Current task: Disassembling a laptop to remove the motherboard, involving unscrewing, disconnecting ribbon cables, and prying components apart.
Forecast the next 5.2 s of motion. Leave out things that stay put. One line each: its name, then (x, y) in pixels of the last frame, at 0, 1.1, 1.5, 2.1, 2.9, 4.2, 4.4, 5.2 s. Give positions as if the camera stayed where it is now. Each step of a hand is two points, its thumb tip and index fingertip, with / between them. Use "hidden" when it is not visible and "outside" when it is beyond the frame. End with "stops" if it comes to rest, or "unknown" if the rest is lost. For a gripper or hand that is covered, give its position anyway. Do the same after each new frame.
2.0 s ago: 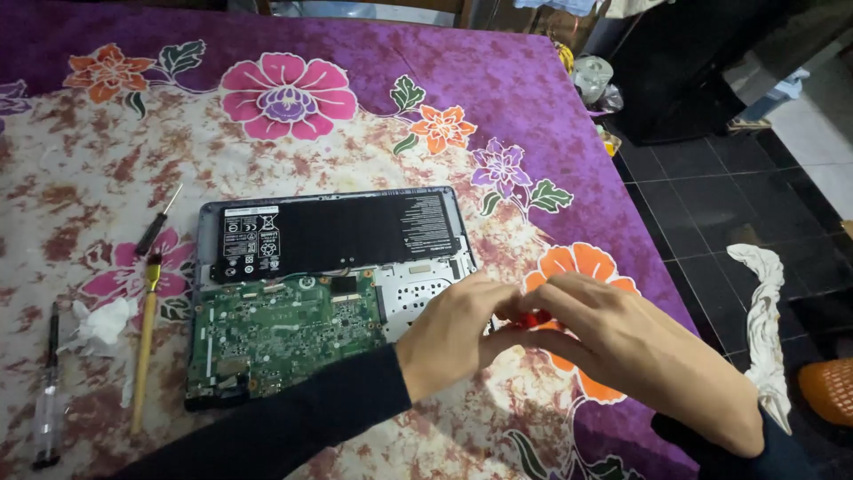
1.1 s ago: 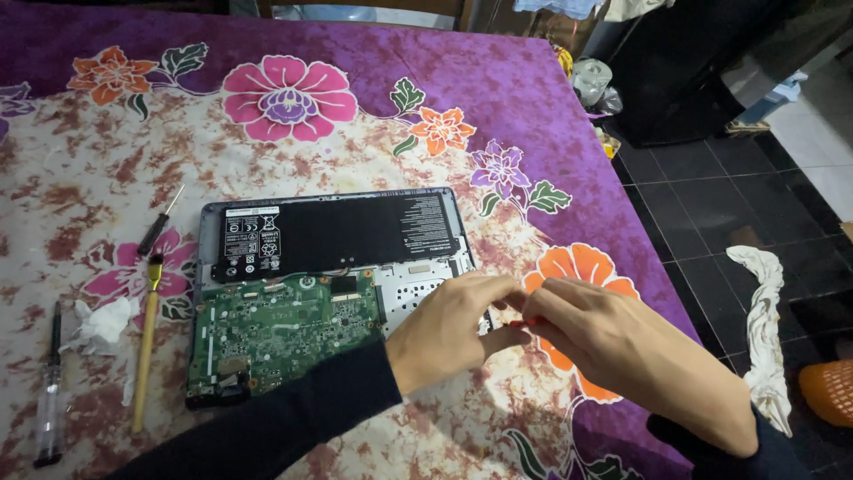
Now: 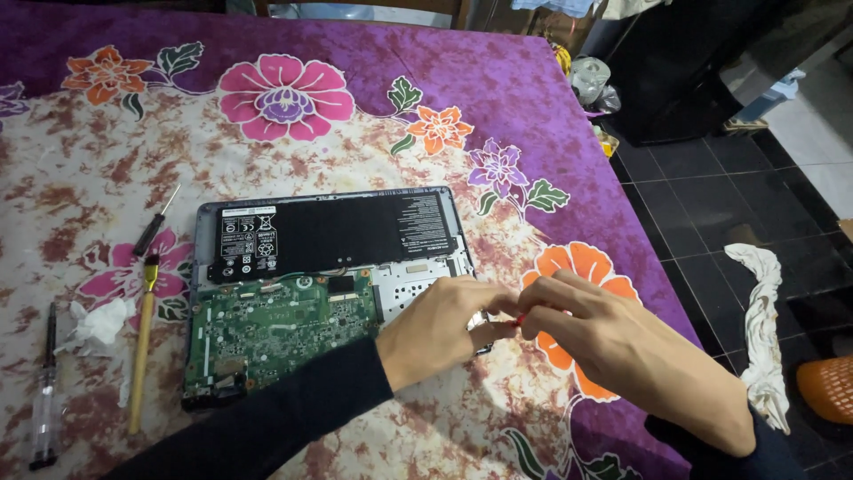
red-handled screwdriver: (517, 323) (518, 294) (466, 282) (452, 280) (433, 281) (148, 355) (139, 360) hidden
left hand: (520, 334)/(532, 316) (452, 318)/(458, 311) (444, 298)/(440, 269) (438, 297)/(433, 257) (357, 281)/(369, 262) (162, 353)/(150, 359) (152, 358)/(125, 347) (241, 306)/(247, 291)
right hand: (543, 327)/(533, 336) (542, 299)/(543, 289) (486, 283)/(484, 273) (466, 282)/(466, 270) (458, 282)/(457, 267) (393, 367)/(376, 337) (402, 330)/(396, 300) (342, 299)/(344, 286)

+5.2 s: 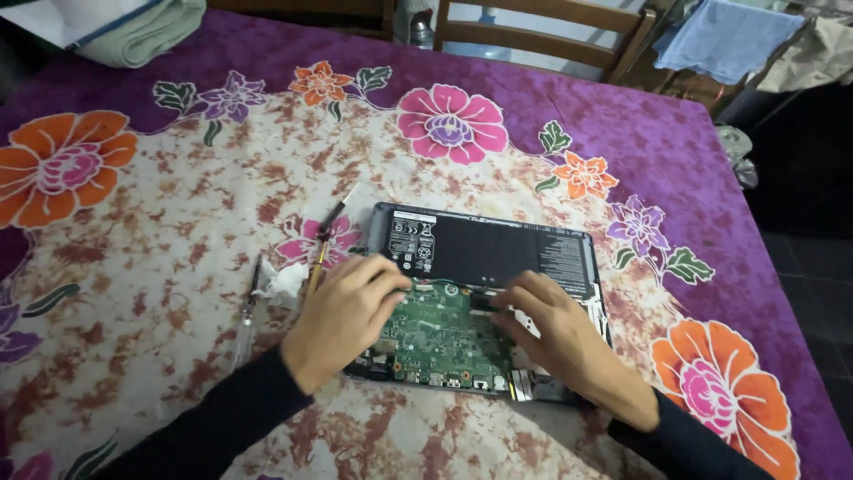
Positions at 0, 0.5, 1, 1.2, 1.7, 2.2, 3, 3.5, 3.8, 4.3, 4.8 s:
left hand: (400, 298)/(407, 286) (412, 269)/(391, 287) (410, 271)/(403, 280) (408, 269)/(401, 279) (414, 275)/(411, 279) (415, 274)/(412, 279) (409, 276)/(410, 277) (415, 275)/(413, 272) (455, 297)/(452, 291) (472, 292)/(464, 285) (472, 280)/(462, 278)
right hand: (492, 316)/(497, 305) (437, 280)/(433, 283) (436, 282)/(435, 284) (435, 280)/(435, 284) (436, 279)/(438, 282) (436, 278)/(437, 283) (437, 275)/(436, 278) (470, 262)/(463, 260) (508, 292)/(505, 292) (498, 291)/(501, 298) (490, 303)/(486, 294)

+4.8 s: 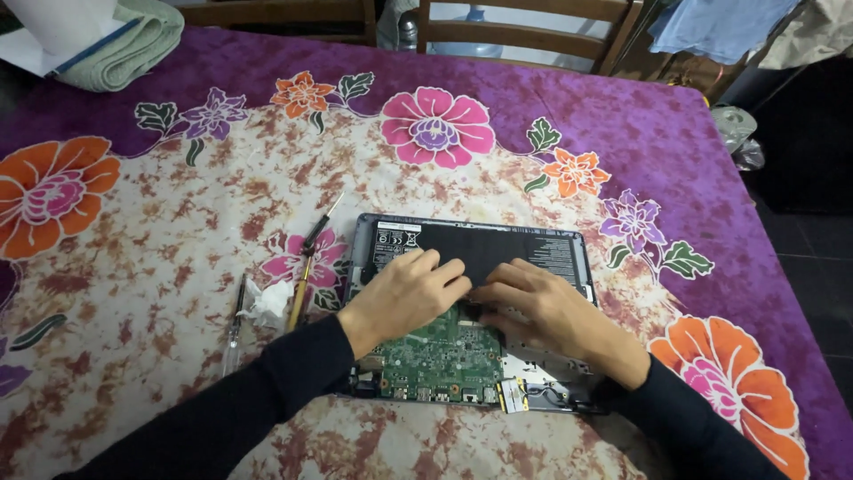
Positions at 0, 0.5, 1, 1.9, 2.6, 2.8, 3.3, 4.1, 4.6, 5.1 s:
left hand: (460, 287)/(451, 285) (465, 310)/(458, 289) (469, 291)/(460, 282) (417, 303)/(450, 302) (355, 363)/(358, 355) (360, 381)/(351, 367) (362, 377)/(349, 374) (375, 414)/(371, 405) outside/(379, 456) (324, 339)/(331, 324)
right hand: (476, 313)/(471, 303) (485, 302)/(483, 303) (480, 299)/(477, 298) (484, 300)/(472, 297) (378, 371)/(386, 368) (382, 375)/(386, 366) (377, 379)/(383, 368) (409, 370)/(401, 356) (498, 315)/(490, 301) (517, 345)/(511, 332)

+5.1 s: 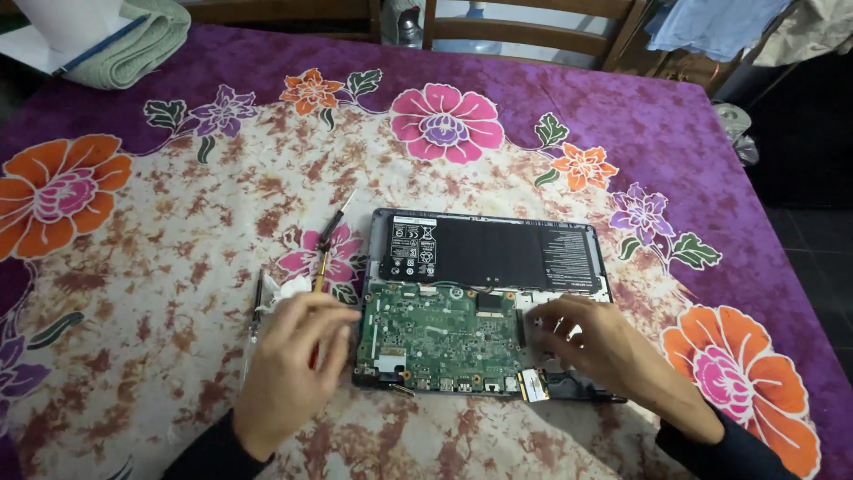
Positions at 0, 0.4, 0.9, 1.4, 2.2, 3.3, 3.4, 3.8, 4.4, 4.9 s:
left hand: (348, 333)/(355, 318) (343, 348)/(366, 320) (333, 338)/(361, 321) (339, 344)/(364, 321) (358, 349)/(364, 316) (346, 337)/(339, 304) (350, 340)/(344, 307) (354, 343)/(347, 308) (388, 284)/(393, 263) (419, 289)/(433, 226)
right hand: (537, 336)/(529, 324) (547, 335)/(524, 332) (554, 330)/(528, 328) (537, 338)/(537, 336) (538, 328)/(542, 336) (546, 392)/(511, 357) (533, 420)/(510, 363) (521, 430)/(504, 363) (530, 302)/(529, 279) (512, 296)/(507, 234)

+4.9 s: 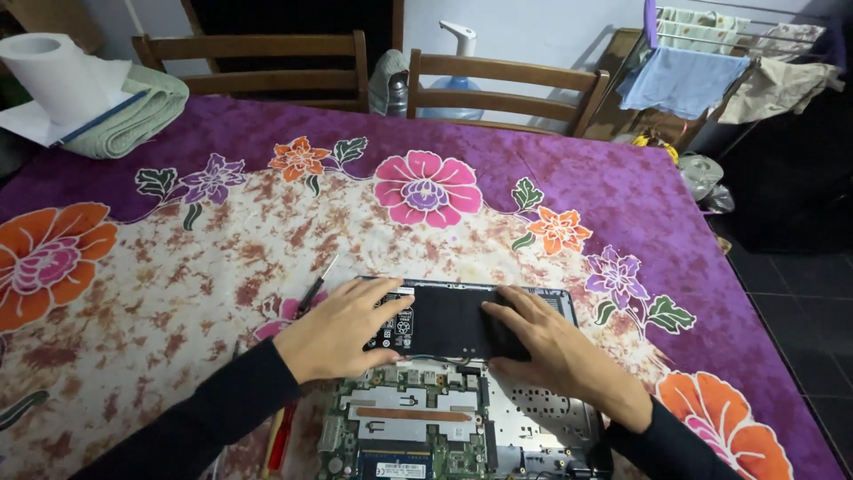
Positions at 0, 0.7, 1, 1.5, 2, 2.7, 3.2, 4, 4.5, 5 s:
flat black laptop battery: (450, 321) (452, 321) (456, 315) (471, 281) (461, 244) (451, 255) stops
left hand: (397, 360)/(411, 295) (398, 356)/(415, 303) (402, 334)/(416, 302) (384, 285)/(384, 263) (375, 230)/(362, 211) (381, 241)/(371, 223) (381, 244)/(368, 219) (366, 328)/(388, 318) (330, 413)/(338, 372) (337, 396)/(334, 363)
right hand: (491, 366)/(485, 303) (493, 362)/(487, 300) (509, 340)/(501, 312) (565, 297)/(554, 281) (546, 242)/(548, 225) (517, 254)/(524, 243) (516, 252)/(525, 233) (516, 316)/(510, 286) (499, 431)/(481, 409) (501, 409)/(499, 380)

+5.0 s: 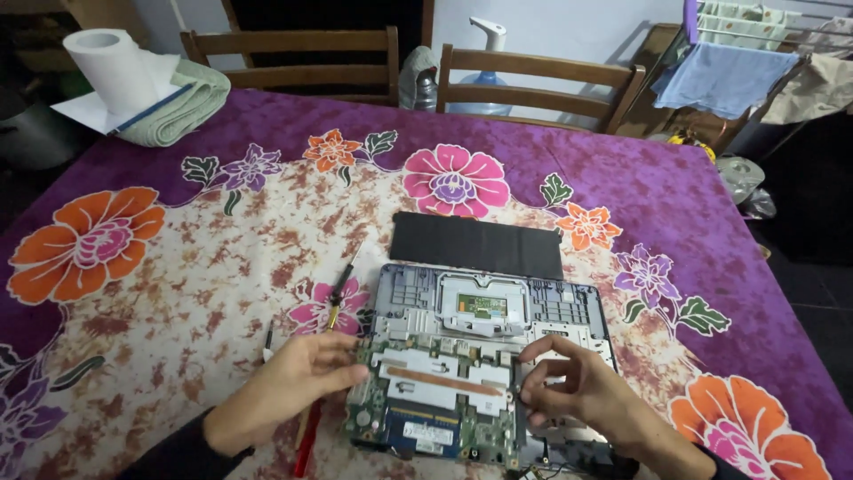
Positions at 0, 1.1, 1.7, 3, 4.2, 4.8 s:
red-handled screwdriver: (311, 424) (311, 424) (311, 424) (272, 455) (474, 310) (444, 300)
green laptop motherboard: (435, 396) (460, 235) (456, 241) stops
left hand: (365, 372)/(361, 342) (409, 241)/(401, 210) (407, 247)/(401, 219) (333, 383)/(322, 376) (461, 323)/(458, 317) (460, 309)/(461, 299)
right hand: (524, 394)/(522, 366) (513, 248)/(521, 231) (517, 254)/(516, 241) (487, 319)/(477, 316) (495, 309)/(499, 304) (472, 301)/(468, 290)

